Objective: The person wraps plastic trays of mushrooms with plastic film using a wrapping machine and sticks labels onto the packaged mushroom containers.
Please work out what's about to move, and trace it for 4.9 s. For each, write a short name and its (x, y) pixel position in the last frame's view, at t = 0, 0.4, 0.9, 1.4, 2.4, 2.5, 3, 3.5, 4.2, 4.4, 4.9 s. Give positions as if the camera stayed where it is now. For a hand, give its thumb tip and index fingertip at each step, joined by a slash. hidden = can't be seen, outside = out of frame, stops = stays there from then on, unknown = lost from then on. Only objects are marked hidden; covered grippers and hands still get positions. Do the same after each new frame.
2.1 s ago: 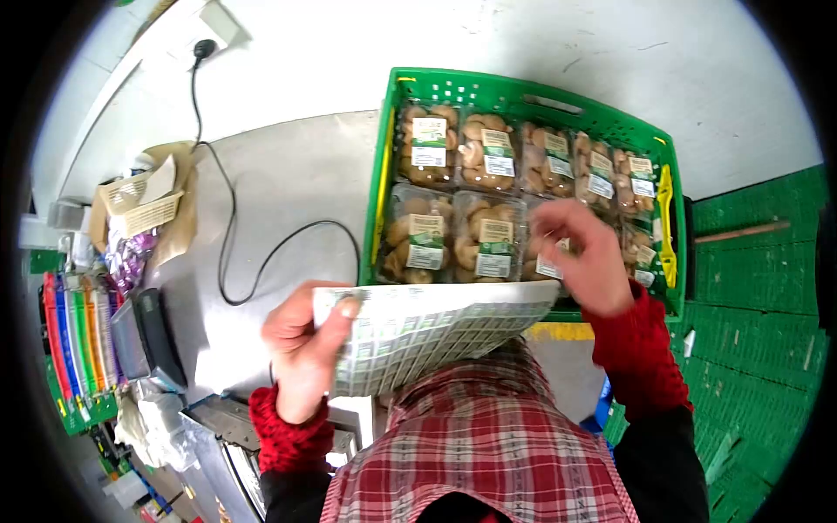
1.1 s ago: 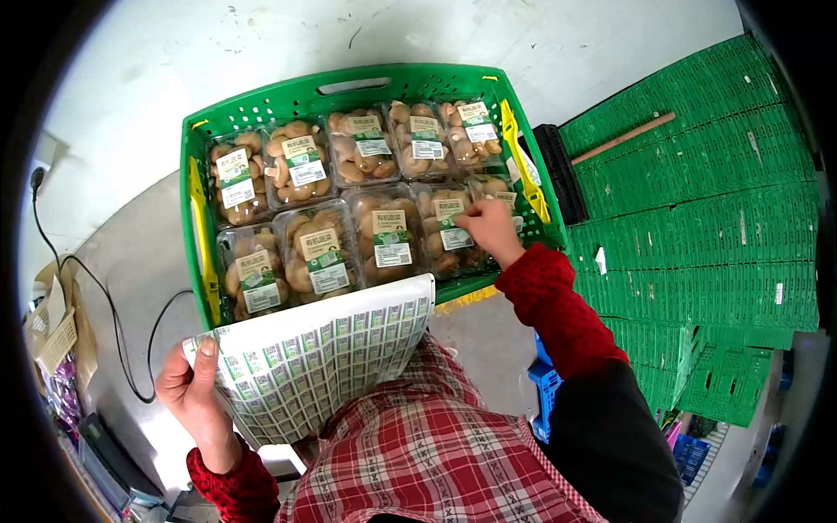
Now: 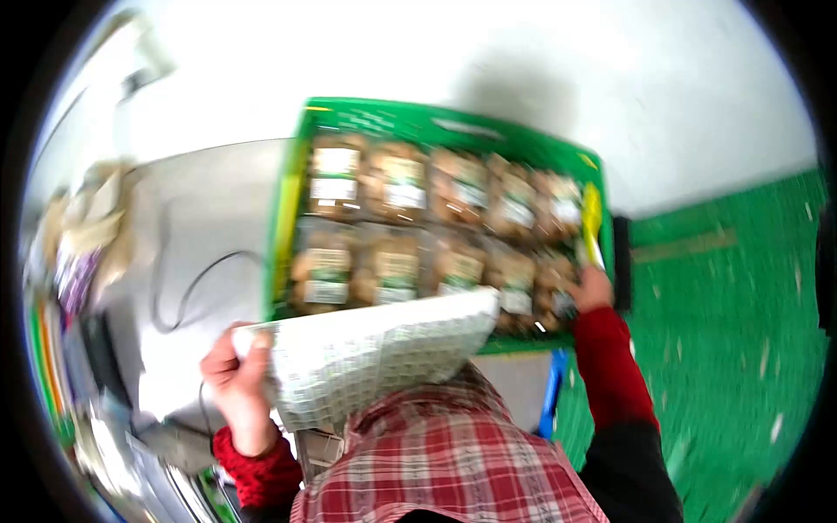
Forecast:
sheet of green labels: (373, 353) (280, 430) (305, 502) (201, 491) (87, 368) stops
left hand: (261, 332)/(266, 338) (193, 460)/(205, 453) outside outside outside outside outside outside outside outside outside
right hand: (562, 284)/(577, 282) (458, 263)/(440, 240) (268, 459)/(253, 447) (170, 498)/(159, 483) (129, 483)/(126, 473) (157, 511)/(151, 496) outside outside outside (169, 516)/(173, 514) (184, 497)/(187, 487)

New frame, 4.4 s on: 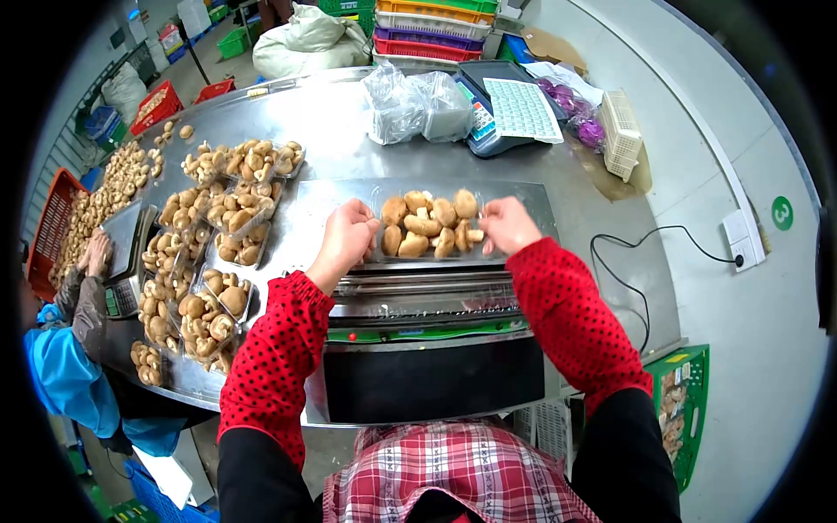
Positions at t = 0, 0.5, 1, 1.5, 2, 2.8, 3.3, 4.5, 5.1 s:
clear tray of mushrooms: (429, 224) (446, 225) (446, 225) (446, 238) (466, 394) (425, 439) (410, 488) (609, 224) (609, 224)
clear plastic wrapping film: hidden (447, 300) (462, 305) (438, 247) (463, 388) (436, 438) hidden (417, 306) (417, 306)
left hand: (373, 221)/(369, 223) (361, 286)/(333, 299) (321, 258)/(351, 256) (401, 199)/(406, 199) (429, 394)/(427, 373) (350, 431)/(352, 438) (463, 454)/(469, 441) (309, 351)/(296, 344) unknown
right hand: (483, 220)/(479, 225) (547, 280)/(562, 293) (622, 204)/(607, 223) (492, 200)/(474, 198) (521, 375)/(499, 351) (532, 404)/(531, 415) (415, 453)/(403, 438) (601, 256)/(552, 261) unknown

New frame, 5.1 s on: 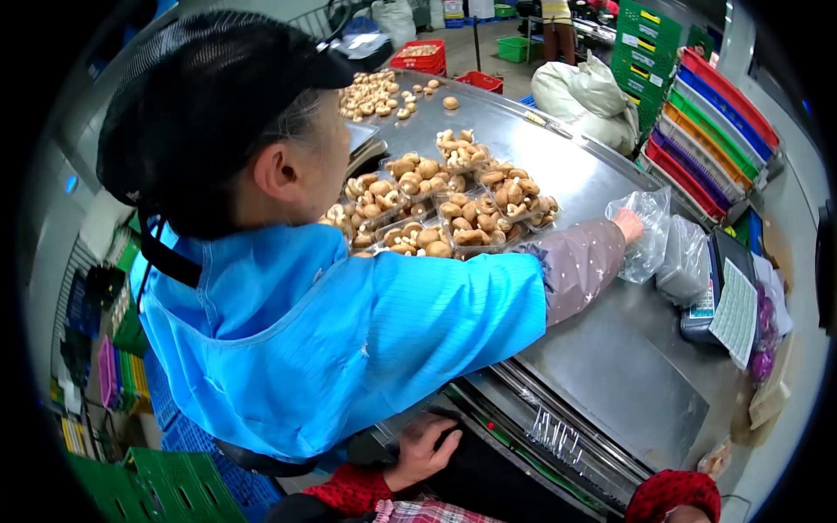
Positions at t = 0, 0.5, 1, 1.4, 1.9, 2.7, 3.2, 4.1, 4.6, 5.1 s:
clear tray of mushrooms: (510, 190) (510, 190) (510, 190) (511, 190) (598, 259) (632, 397) (632, 397) (533, 497) (521, 488) outside
clear plastic wrapping film: (556, 435) (556, 435) (556, 435) (556, 435) (556, 435) (580, 449) (638, 370) (537, 491) (526, 488) (546, 474)

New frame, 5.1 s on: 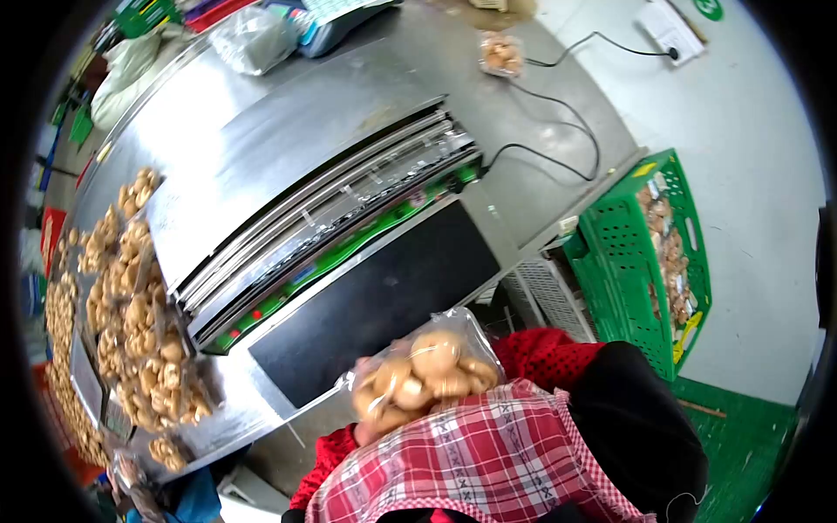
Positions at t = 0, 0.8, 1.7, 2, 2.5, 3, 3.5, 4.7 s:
clear tray of mushrooms: (421, 375) (552, 83) (543, 120) stops
clear tray of mushrooms: (131, 255) (131, 255) (119, 263) (125, 209) (273, 137) (273, 137) (287, 150) (404, 365)
clear plastic wrapping film: (356, 258) (339, 214) (339, 214) (339, 214) (339, 214) (342, 232) (289, 153) (411, 360)
left hand: (380, 372)/(382, 355) (153, 369)/(162, 359) (99, 296)/(99, 295) (100, 269)/(100, 273) (218, 224)/(214, 232) (197, 330)/(211, 356) (212, 150)/(224, 153) (288, 416)/(298, 432)
right hand: (397, 358)/(395, 352) (533, 151)/(466, 161) (131, 264)/(132, 266) (154, 170)/(156, 164) (389, 96)/(406, 101) (476, 130)/(488, 156) (300, 85)/(295, 91) (507, 276)/(514, 283)

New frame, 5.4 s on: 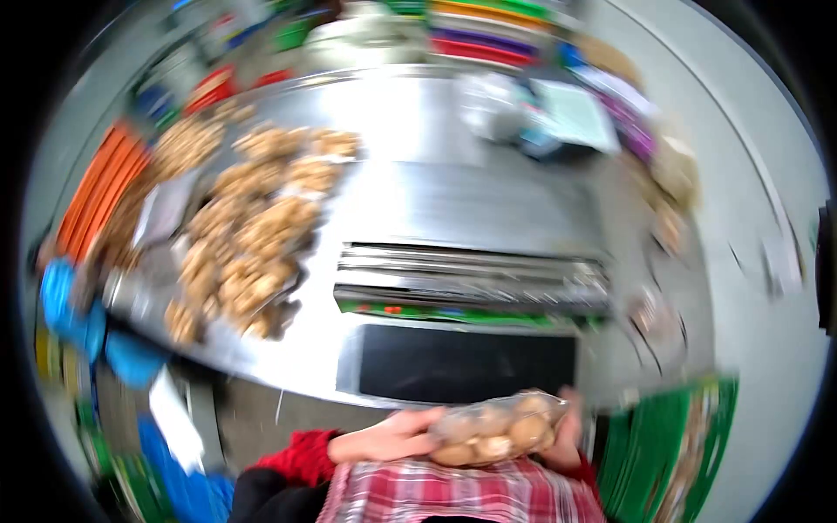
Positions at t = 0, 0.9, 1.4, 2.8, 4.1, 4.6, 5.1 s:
clear tray of mushrooms: (494, 430) (675, 285) stops
clear tray of mushrooms: (275, 225) (286, 224) (397, 193) (497, 235) (488, 347) (494, 347) (464, 360)
clear plastic wrapping film: hidden hidden (453, 277) (497, 207) (493, 346) (490, 348) (473, 360)
left hand: (443, 440)/(461, 420) (241, 232)/(243, 231) (341, 213)/(339, 203) (466, 186)/(465, 182) (401, 334)/(402, 333) (381, 328)/(388, 337) (372, 345)/(375, 351)
right hand: (558, 392)/(522, 400) (300, 221)/(311, 215) (428, 169)/(430, 153) (542, 190)/(536, 190) (581, 339)/(579, 342) (575, 339)/(573, 343) (577, 345)/(575, 351)

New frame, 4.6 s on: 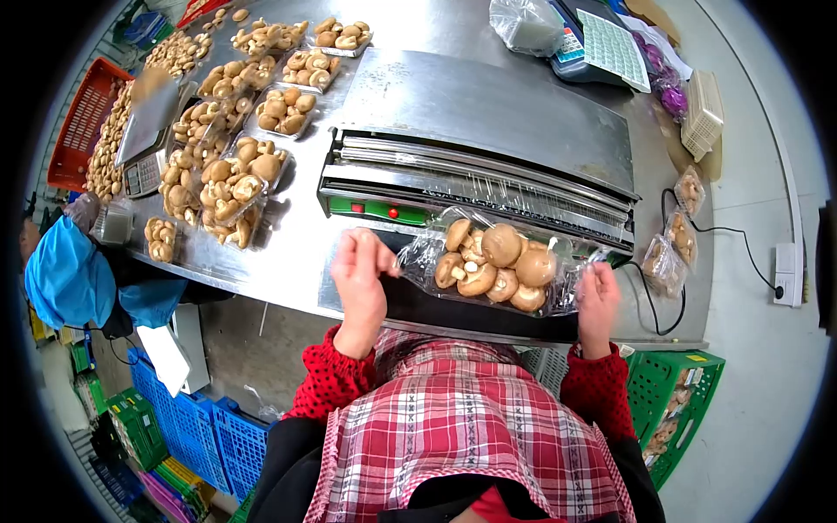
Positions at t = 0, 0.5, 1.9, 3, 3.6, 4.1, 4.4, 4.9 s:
clear tray of mushrooms: (494, 264) (456, 278) (676, 208) (657, 152) stops
clear tray of mushrooms: (230, 190) (230, 190) (224, 187) (476, 99) (522, 115) (522, 115) (523, 126) (497, 289)
clear plastic wrapping film: (494, 264) (475, 277) (502, 198) (502, 198) (507, 203) (516, 97) (512, 130) (496, 284)
left hand: (372, 232)/(379, 243) (359, 253)/(363, 260) (205, 219)/(213, 225) (443, 54)/(445, 61) (435, 168)/(397, 177) (478, 12)/(483, 27) (487, 66)/(484, 78) (444, 243)/(445, 254)
right hand: (590, 267)/(587, 272) (592, 275)/(589, 281) (632, 231)/(597, 225) (543, 105)/(539, 107) (600, 210)/(606, 228) (611, 72)/(597, 70) (574, 100)/(566, 96) (577, 277)/(567, 263)

